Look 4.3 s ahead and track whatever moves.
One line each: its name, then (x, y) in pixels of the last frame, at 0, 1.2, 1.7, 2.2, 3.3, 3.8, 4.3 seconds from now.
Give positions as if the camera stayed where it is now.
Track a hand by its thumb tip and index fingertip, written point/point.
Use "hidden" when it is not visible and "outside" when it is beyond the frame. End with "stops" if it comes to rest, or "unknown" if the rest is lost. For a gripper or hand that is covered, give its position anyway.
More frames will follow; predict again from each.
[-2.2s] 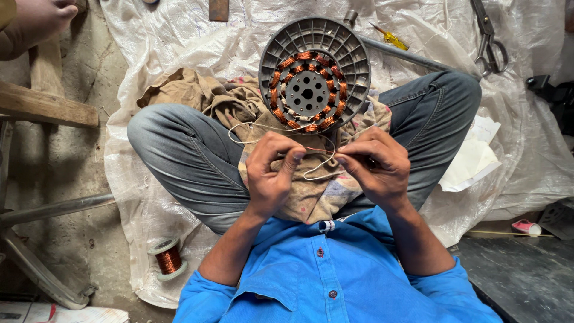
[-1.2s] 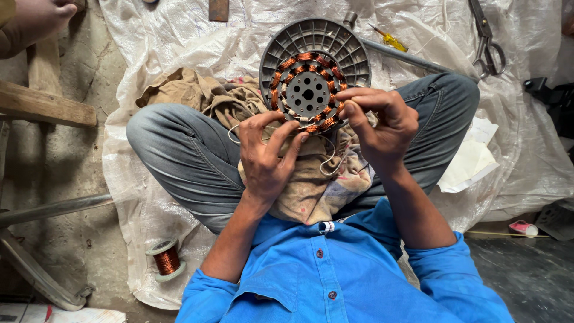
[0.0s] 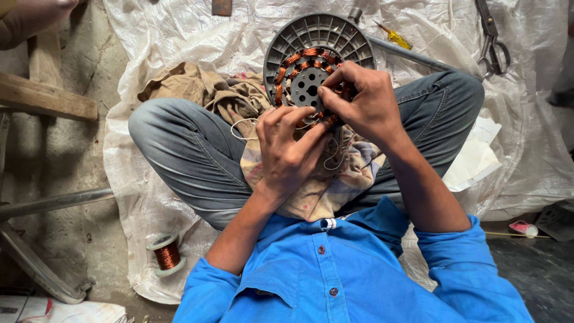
white lacing string: (334, 160) (400, 121) (306, 141) (345, 112) (327, 74) (388, 113) (421, 114)
left hand: (323, 138)/(321, 126) (287, 148)/(299, 151) (292, 152)/(303, 152) (286, 72)/(266, 37) (321, 135)/(314, 110) (324, 133)/(316, 111) (326, 133)/(318, 110)
right hand: (322, 91)/(328, 90) outside/(559, 108) (330, 151)/(334, 131) (332, 129)/(335, 123) (316, 97)/(325, 83) (466, 116)/(460, 123) (354, 135)/(376, 100)

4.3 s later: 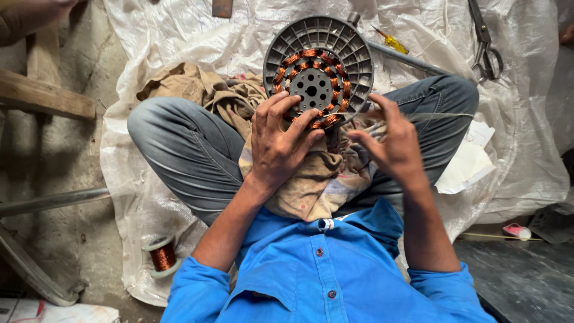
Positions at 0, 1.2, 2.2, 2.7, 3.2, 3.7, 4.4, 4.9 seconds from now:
white lacing string: (417, 115) (344, 161) (354, 142) (341, 168) (322, 170) (323, 172) stops
left hand: (324, 132)/(316, 109) (322, 169)/(330, 155) (343, 177)/(337, 147) (335, 194)/(331, 187) (311, 151)/(305, 131) (314, 154)/(311, 146) (316, 147)/(311, 139) (315, 140)/(296, 141)
right hand: (351, 135)/(373, 101) (358, 167)/(364, 158) (362, 187)/(360, 137) (415, 121)/(416, 113) (350, 147)/(348, 139) (370, 122)/(374, 110) (333, 139)/(344, 131) (348, 101)/(355, 102)

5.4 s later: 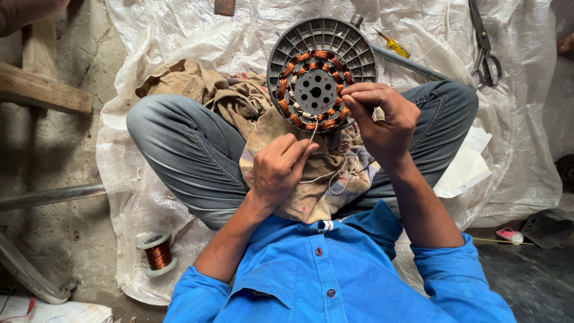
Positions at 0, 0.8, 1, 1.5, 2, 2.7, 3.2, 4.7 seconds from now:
white lacing string: (325, 176) (329, 177) (328, 174) (296, 168) (401, 126) (399, 131) (394, 127) (419, 114)
left hand: (316, 148)/(307, 144) (318, 143)/(321, 130) (322, 145)/(318, 138) (339, 212)/(342, 212) (281, 160)/(304, 162) (304, 114)/(310, 103) (311, 124)/(307, 114) (323, 136)/(319, 114)
right hand: (346, 98)/(354, 98) (324, 99)/(327, 94) (325, 151)/(330, 134) (350, 155)/(333, 142) outside (319, 135)/(320, 128) (321, 122)/(323, 116) (364, 128)/(377, 102)

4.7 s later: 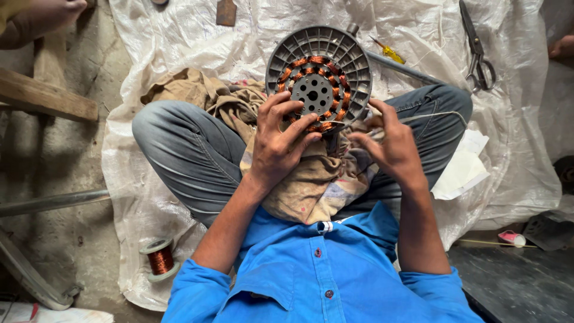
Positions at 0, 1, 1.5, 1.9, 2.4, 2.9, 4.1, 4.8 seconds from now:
white lacing string: (413, 117) (338, 180) (397, 163) (328, 159) (333, 182) (314, 166) stops
left hand: (320, 139)/(315, 118) (322, 186)/(330, 175) (323, 182)/(323, 175) (329, 181)/(323, 155) (317, 203)/(312, 199) (281, 149)/(275, 139) (307, 147)/(309, 143) (307, 151)/(304, 143)
right hand: (360, 132)/(371, 106) (345, 186)/(347, 178) (544, 130)/(539, 121) (337, 190)/(341, 137) (447, 111)/(447, 102) (372, 133)/(364, 125) (336, 147)/(346, 143) (341, 113)/(351, 114)

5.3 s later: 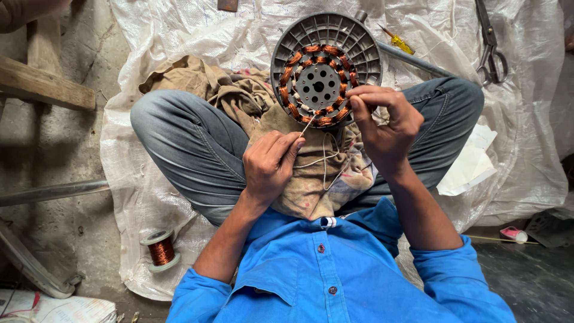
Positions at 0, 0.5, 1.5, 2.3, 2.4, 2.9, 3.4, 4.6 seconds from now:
white lacing string: (321, 160) (323, 160) (297, 162) (312, 132) (313, 129) (312, 82) (305, 68) (318, 82)
left hand: (302, 139)/(298, 134) (312, 136)/(309, 122) (324, 212)/(330, 211) (304, 151)/(319, 144) (309, 146)/(323, 139) (300, 46)/(291, 45) (308, 127)/(308, 107) (320, 130)/(316, 106)
right hand: (354, 96)/(362, 99) (327, 81)/(333, 80) (378, 178)/(357, 163) (338, 153)/(341, 132) (317, 149)/(316, 129) (323, 128)/(328, 124) (315, 99)/(321, 95) (351, 132)/(357, 127)

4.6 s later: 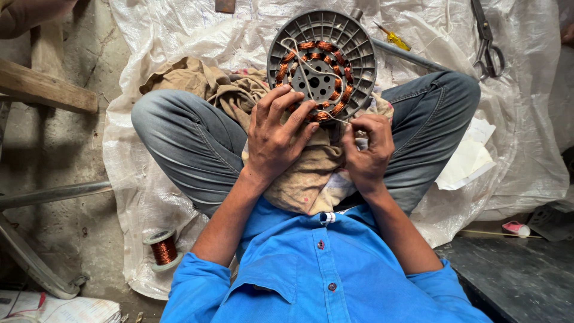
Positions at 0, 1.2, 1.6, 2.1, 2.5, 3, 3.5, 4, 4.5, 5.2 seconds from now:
white lacing string: (314, 79) (415, 139) (424, 111) (353, 150) (350, 150) (345, 146) (367, 155) (358, 143) (332, 161) (323, 164)
left hand: (316, 126)/(312, 102) (314, 125)/(310, 103) (316, 125)/(315, 102) (311, 124)/(311, 104) (311, 124)/(313, 106) (307, 122)/(306, 104) (332, 171)/(326, 166) (350, 180)/(343, 145) (327, 192)/(332, 184) (312, 161)/(303, 137)
right hand: (348, 128)/(353, 122) (461, 162)/(471, 150) (362, 130)/(375, 112) (312, 164)/(306, 149) (308, 166)/(301, 154) (311, 166)/(302, 152) (436, 138)/(427, 133) (382, 155)/(378, 132) (425, 147)/(437, 104) (385, 121)/(378, 116)

